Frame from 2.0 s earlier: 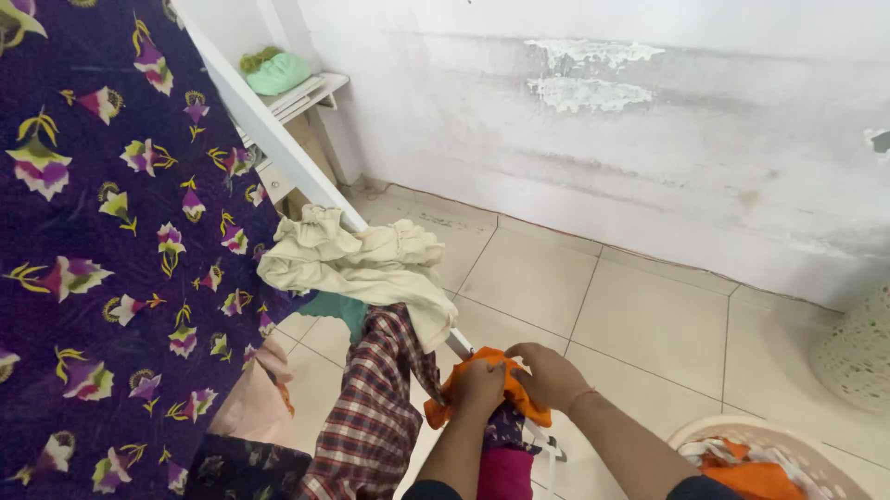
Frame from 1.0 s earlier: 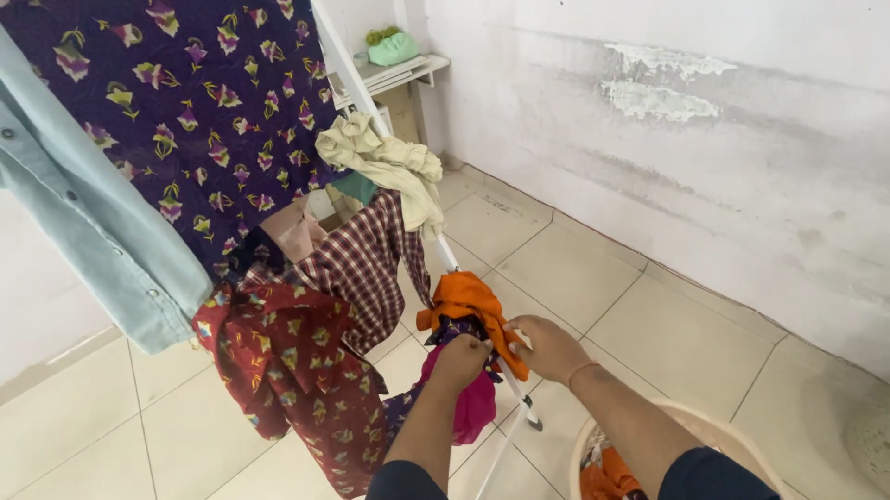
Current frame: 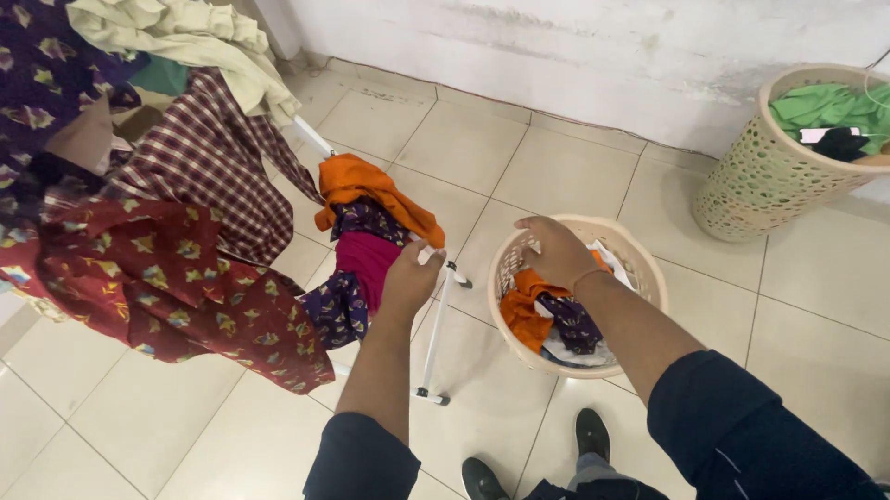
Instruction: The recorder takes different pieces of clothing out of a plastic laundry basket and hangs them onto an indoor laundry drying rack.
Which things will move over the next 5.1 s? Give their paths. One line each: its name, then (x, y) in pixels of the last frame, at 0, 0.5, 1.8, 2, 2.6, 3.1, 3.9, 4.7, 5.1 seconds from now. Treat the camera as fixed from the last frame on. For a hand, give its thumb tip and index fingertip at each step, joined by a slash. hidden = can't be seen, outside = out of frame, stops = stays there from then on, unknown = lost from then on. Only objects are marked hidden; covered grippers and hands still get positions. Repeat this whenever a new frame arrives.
orange garment with grey trim: (528, 306) (528, 306) (528, 306) (530, 240) (580, 128) (678, 63) outside (392, 182) (239, 277)
left hand: (442, 251)/(425, 243) (538, 263)/(513, 251) (549, 302)/(531, 299) (549, 301)/(531, 298) (568, 230)/(512, 212) (515, 171)/(501, 155) (663, 115)/(635, 99) (214, 138)/(220, 105) (279, 132)/(269, 95)
right hand: (522, 251)/(519, 225) (585, 267)/(581, 245) (555, 307)/(553, 288) (553, 306)/(550, 289) (554, 177)/(562, 168) (640, 63)/(620, 75) outside (499, 200)/(473, 122) (335, 219)/(314, 172)

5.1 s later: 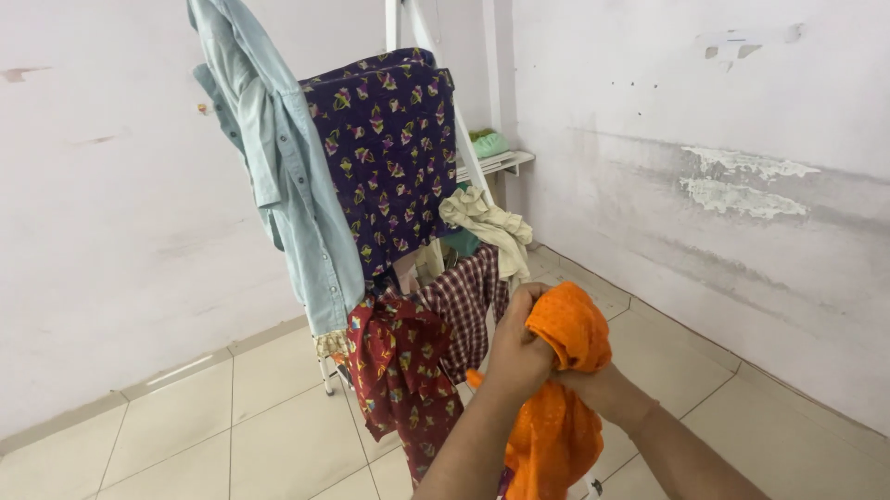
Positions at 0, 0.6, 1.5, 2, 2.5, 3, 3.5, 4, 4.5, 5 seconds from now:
orange garment with grey trim: (560, 382) (540, 317) (542, 243) (501, 297) (508, 362) (499, 391) (497, 424) (504, 446) outside outside
left hand: (556, 319)/(558, 301) (502, 383)/(515, 372) (437, 259)/(438, 247) (467, 283)/(466, 256) (457, 316)/(461, 311) (447, 355)/(449, 353) (444, 420)/(453, 404) (456, 445)/(457, 434) outside outside
right hand: (549, 370)/(544, 337) (552, 271)/(545, 268) (572, 237)/(573, 231) (537, 284)/(537, 238) (493, 341)/(488, 319) (511, 403)/(513, 383) (531, 431)/(525, 411) (539, 447)/(528, 433) outside/(506, 497) outside

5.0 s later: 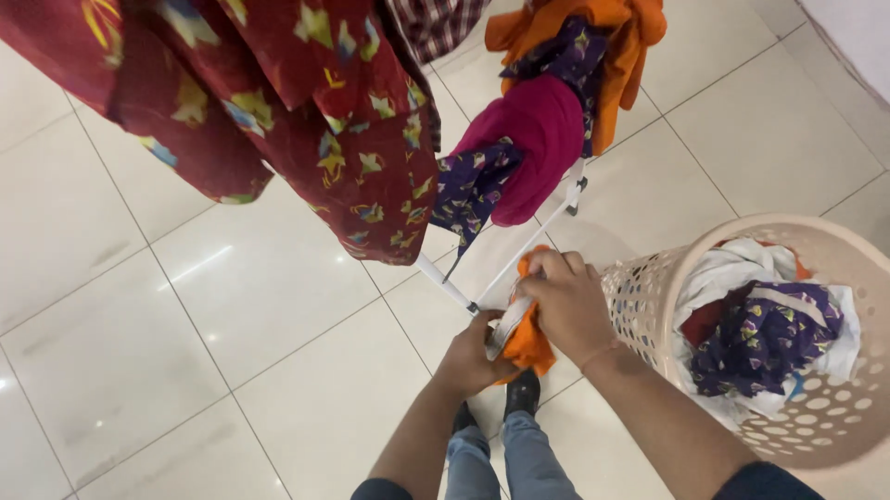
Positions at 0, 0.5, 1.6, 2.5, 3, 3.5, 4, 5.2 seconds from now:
orange garment with grey trim: (524, 333) (505, 306) (475, 272) (499, 286) stops
left hand: (509, 362)/(502, 315) (569, 357)/(559, 345) (496, 325)/(490, 319) (558, 298)/(526, 262) (668, 289)/(609, 219) (806, 276)/(749, 219) outside/(884, 261) (752, 393)/(732, 353)
right hand: (535, 300)/(522, 294) (534, 316)/(530, 312) (512, 316)/(492, 296) (575, 311)/(572, 275) (726, 316)/(745, 254) outside outside (776, 381)/(787, 346)

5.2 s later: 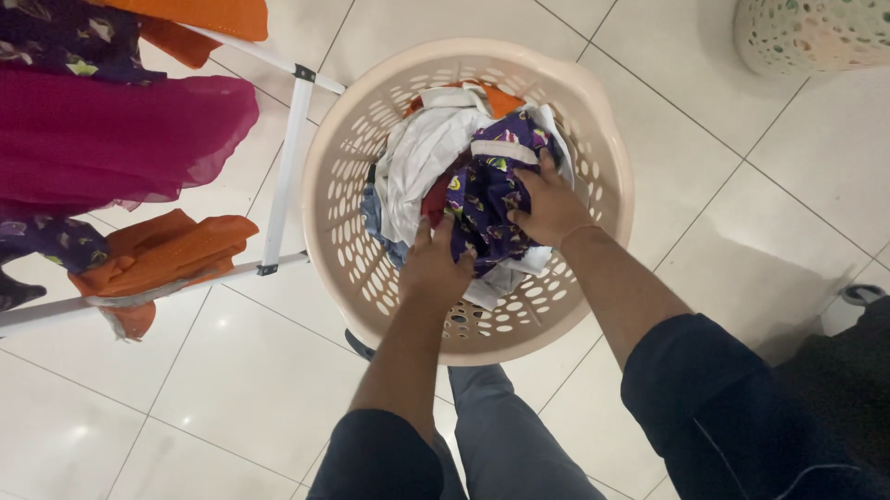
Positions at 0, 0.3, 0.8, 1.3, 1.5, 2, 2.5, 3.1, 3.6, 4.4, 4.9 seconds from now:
purple floral garment: (495, 197) (499, 215) (521, 159) hidden hidden hidden hidden hidden hidden hidden hidden
left hand: (472, 255)/(447, 214) (473, 236)/(441, 190) (471, 180)/(434, 123) outside unknown
right hand: (512, 218)/(516, 169) (512, 198)/(510, 187) outside unknown

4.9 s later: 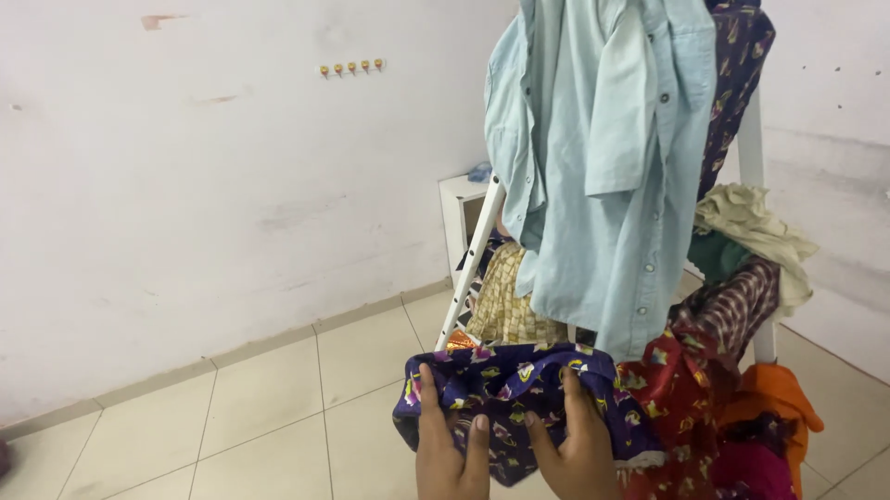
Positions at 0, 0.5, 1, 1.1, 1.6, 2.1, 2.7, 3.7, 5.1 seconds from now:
purple floral garment: (512, 403) (484, 404) (428, 377) (421, 372) (445, 339) (463, 330) (447, 317) (530, 327) (552, 389)
left hand: (478, 417)/(418, 370) (441, 366)/(392, 328) (381, 301)/(345, 288) (372, 297)/(341, 286) (365, 259)/(352, 244) (363, 243)/(365, 246) (372, 212)/(377, 221) (464, 199)/(457, 203) (502, 240)/(509, 246)
right hand: (532, 413)/(569, 367) (487, 364)/(517, 325) (430, 321)/(451, 288) (424, 321)/(443, 289) (408, 266)/(433, 239) (408, 246)/(437, 228) (418, 221)/(438, 201) (488, 204)/(499, 198) (568, 286)/(574, 291)

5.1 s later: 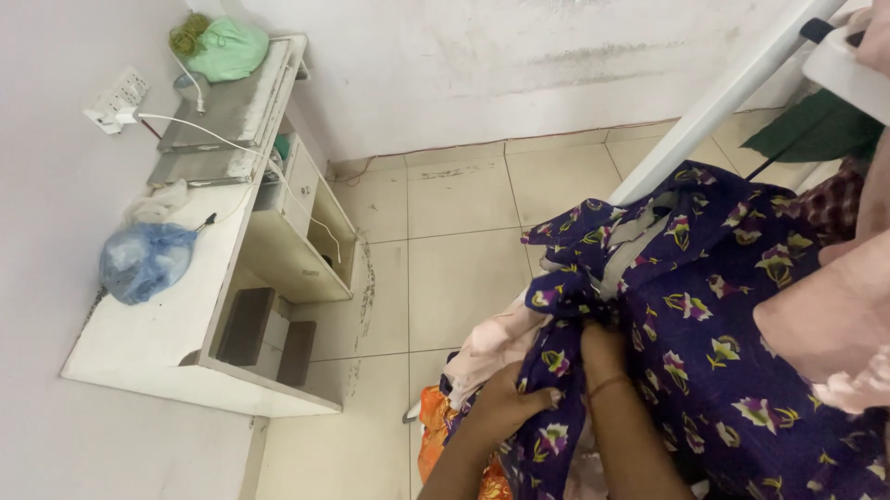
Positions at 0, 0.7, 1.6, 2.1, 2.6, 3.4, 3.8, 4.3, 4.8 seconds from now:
purple floral garment: (555, 375) (541, 376) (529, 378) (523, 409) stops
left hand: (554, 399)/(556, 385) (528, 334)/(535, 306) (537, 352)/(537, 316) (540, 349)/(534, 315) (529, 332)/(529, 306) (547, 376)/(538, 317) (591, 470)/(580, 390) (690, 485)/(667, 419) outside
right hand: (583, 306)/(585, 301) (573, 279)/(572, 277) (543, 334)/(555, 308) (538, 346)/(541, 309) (529, 343)/(534, 305) (549, 370)/(549, 325) (620, 470)/(608, 415) (701, 471)/(676, 406) outside

